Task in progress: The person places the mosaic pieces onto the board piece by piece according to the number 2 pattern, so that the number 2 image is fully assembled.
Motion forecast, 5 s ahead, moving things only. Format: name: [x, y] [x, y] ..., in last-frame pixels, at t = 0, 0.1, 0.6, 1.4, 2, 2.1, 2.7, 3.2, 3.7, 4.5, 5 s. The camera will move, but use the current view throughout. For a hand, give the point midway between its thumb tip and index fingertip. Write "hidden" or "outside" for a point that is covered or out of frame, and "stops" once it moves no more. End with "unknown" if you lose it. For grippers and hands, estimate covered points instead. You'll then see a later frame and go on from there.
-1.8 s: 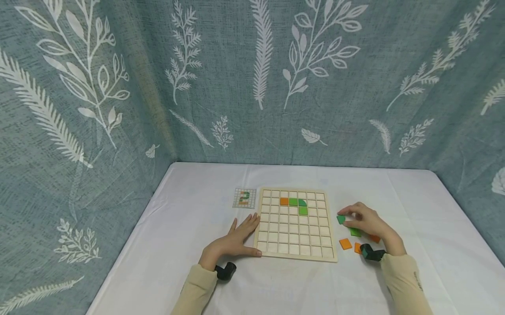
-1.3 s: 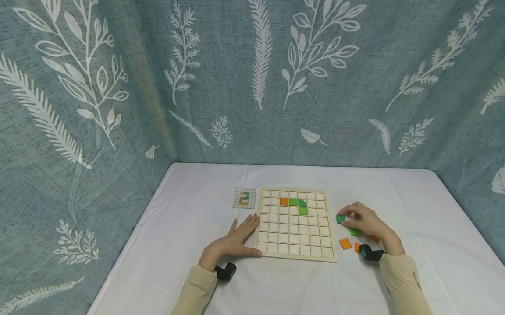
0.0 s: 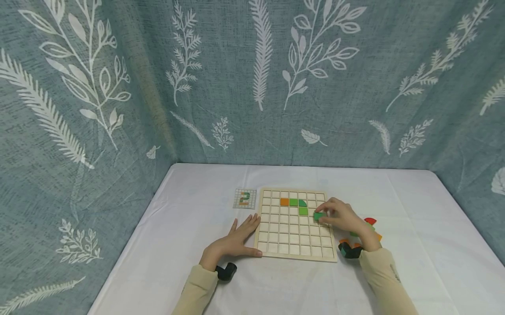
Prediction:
dark green quarter-circle tile: [318, 216] [315, 216] [307, 218] [303, 219] stops
right hand: [305, 215] [303, 215] [295, 216] [291, 217] [291, 217] [292, 217] [300, 214] [310, 215] [320, 215] [334, 221] [339, 227]

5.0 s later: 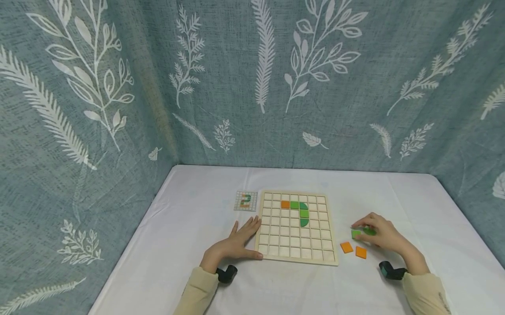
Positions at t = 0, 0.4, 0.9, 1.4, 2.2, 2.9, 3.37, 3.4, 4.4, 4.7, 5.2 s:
light green square tile: [357, 234] [357, 235] [353, 231] [343, 225] [325, 220] [312, 221] [302, 220] [301, 220] [295, 222] stops
right hand: [340, 230] [343, 233] [342, 230] [333, 223] [314, 220] [301, 220] [292, 219] [291, 219] [285, 220] stops

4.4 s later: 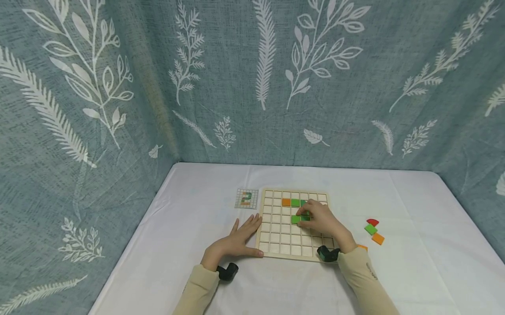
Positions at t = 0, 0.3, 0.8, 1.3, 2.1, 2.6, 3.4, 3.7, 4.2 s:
right hand: [286, 218] [285, 218] [288, 217] [293, 214] [309, 216] [323, 217] [343, 217] [349, 217] [356, 220]

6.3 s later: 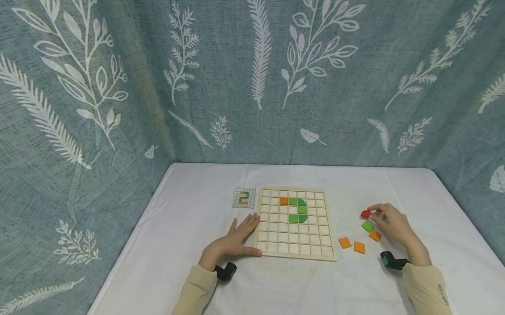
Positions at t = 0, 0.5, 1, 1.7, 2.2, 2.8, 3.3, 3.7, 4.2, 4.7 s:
red quarter-circle tile: [365, 214] [356, 212] [343, 209] [330, 208] [319, 209] [305, 210] [293, 213] [286, 215] stops
right hand: [356, 211] [346, 210] [333, 207] [321, 205] [310, 206] [295, 208] [285, 210] [277, 212] stops

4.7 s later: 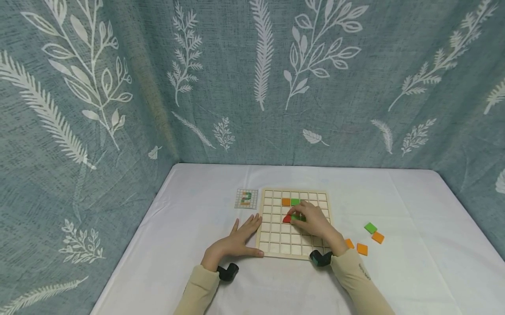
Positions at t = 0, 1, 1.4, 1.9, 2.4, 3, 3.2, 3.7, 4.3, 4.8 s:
right hand: [278, 216] [279, 217] [288, 211] [307, 208] [322, 212] [338, 215] [341, 217] [346, 222] [352, 225] [356, 225]

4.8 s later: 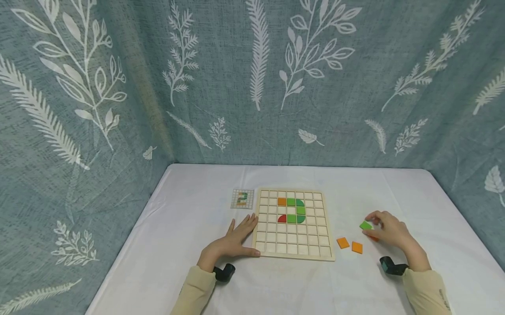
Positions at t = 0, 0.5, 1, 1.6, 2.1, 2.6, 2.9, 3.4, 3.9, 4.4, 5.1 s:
light green square tile: [365, 226] [365, 224] [360, 223] [353, 223] [347, 219] [335, 217] [329, 216] [320, 219] [310, 220] [302, 222] [292, 224]
right hand: [351, 224] [352, 223] [348, 222] [342, 221] [335, 217] [324, 215] [318, 215] [308, 218] [299, 219] [291, 220] [282, 223]

